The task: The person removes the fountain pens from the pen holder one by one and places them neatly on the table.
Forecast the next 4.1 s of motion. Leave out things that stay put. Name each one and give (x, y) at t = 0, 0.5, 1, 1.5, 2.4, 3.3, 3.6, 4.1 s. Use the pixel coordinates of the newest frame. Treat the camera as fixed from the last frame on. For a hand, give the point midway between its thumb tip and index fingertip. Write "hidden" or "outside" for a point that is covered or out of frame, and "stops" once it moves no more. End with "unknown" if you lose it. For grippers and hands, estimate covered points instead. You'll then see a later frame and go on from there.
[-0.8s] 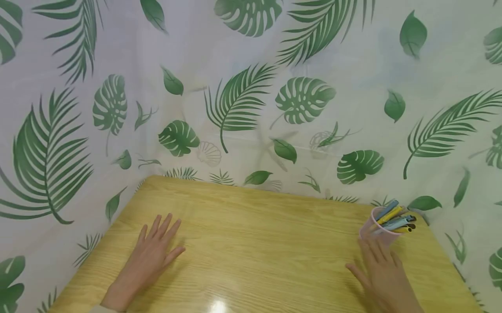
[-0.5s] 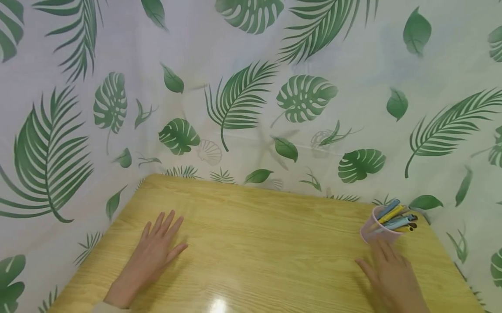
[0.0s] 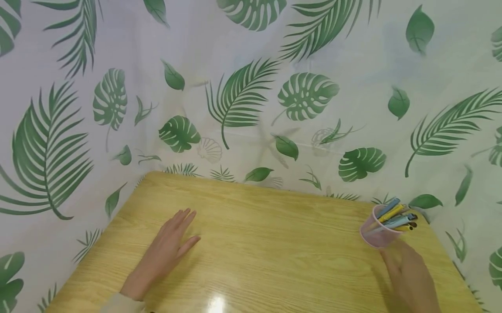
pink pen holder: (380, 228) (380, 228) (380, 228) (380, 227) (367, 227) (344, 226) (332, 227) (319, 227)
yellow fountain pen: (400, 228) (400, 228) hidden hidden hidden (365, 224) (353, 224) (337, 223)
light blue fountain pen: (394, 223) (394, 223) (394, 223) (394, 222) (379, 221) (355, 221) (343, 220) (329, 219)
right hand: (384, 235) (401, 229) (402, 218) (395, 216) (382, 213) (360, 212) (348, 212) (334, 211)

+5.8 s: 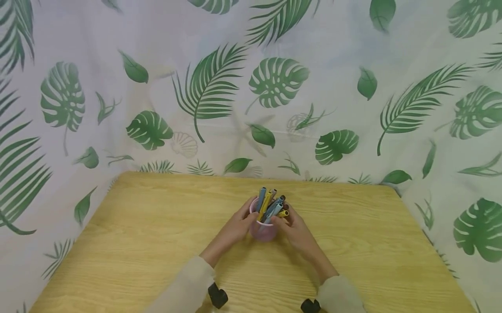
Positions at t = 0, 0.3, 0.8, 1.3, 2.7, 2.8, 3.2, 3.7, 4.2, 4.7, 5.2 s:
pink pen holder: (265, 221) (256, 224) (248, 225) (243, 227) (235, 229) stops
yellow fountain pen: (281, 215) (273, 217) (264, 217) (259, 218) (251, 219) (251, 219) (250, 216) (250, 215) (249, 213) (258, 208) (264, 205)
light blue fountain pen: (273, 213) (264, 217) (255, 218) (251, 220) (243, 223) stops
left hand: (265, 199) (257, 202) (249, 203) (246, 204) (238, 205) stops
right hand: (280, 202) (272, 204) (264, 205) (260, 205) (257, 212) (257, 213) (254, 211) (255, 207) (263, 200) (273, 194) (280, 190)

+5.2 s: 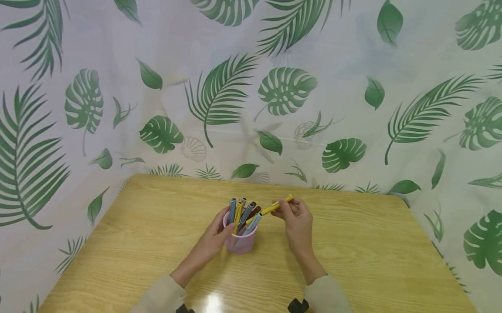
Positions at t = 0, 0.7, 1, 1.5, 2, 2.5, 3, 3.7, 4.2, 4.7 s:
yellow fountain pen: (271, 210) (292, 206) (304, 207) (312, 212) (308, 219) (297, 227) (286, 235) (275, 242) (273, 246) (272, 247)
right hand: (287, 195) (309, 192) (319, 192) (325, 195) (319, 201) (306, 206) (296, 213) (284, 218) (281, 222) (280, 225)

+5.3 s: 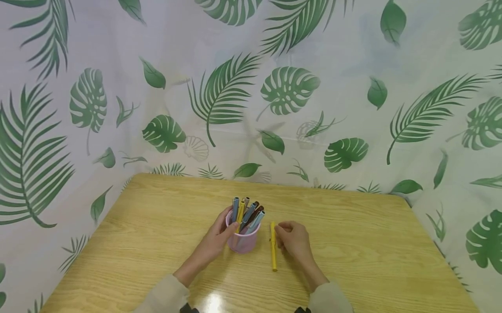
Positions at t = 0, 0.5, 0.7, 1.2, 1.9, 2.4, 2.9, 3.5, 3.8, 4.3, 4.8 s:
light blue fountain pen: (253, 225) (253, 225) (253, 225) (253, 225) (253, 222) (264, 212) (278, 206) (309, 204) (318, 206) (325, 213) (322, 219)
right hand: (282, 220) (271, 215) (267, 213) (264, 210) (267, 207) (280, 196) (295, 193) (324, 191) (333, 192) (337, 197) (332, 202)

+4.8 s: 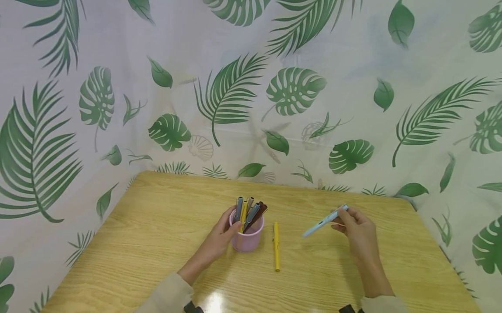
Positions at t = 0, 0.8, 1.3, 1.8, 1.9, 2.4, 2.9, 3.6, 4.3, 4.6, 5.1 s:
light blue fountain pen: (325, 221) (311, 234) (298, 243) (291, 245) (290, 245) (287, 248) (287, 251) (280, 252) stops
right hand: (337, 203) (321, 212) (310, 217) (302, 219) (300, 220) (294, 223) (295, 223) (286, 219) (271, 214) (269, 212) (265, 210)

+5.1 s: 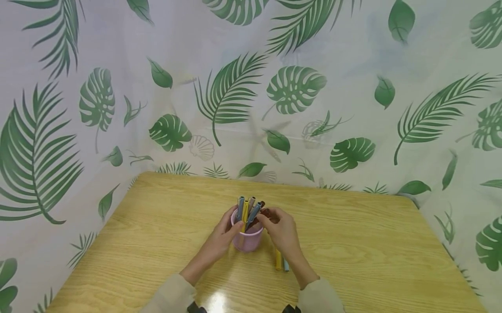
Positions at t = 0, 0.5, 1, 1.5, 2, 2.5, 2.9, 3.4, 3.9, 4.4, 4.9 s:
dark red fountain pen: (258, 220) (259, 220) (259, 220) (263, 216) (276, 209) (300, 204) (322, 205) (338, 212) (341, 219) (332, 227) (319, 235)
right hand: (266, 209) (268, 207) (269, 207) (273, 203) (291, 194) (313, 188) (331, 187) (344, 192) (346, 199) (337, 205) (325, 210)

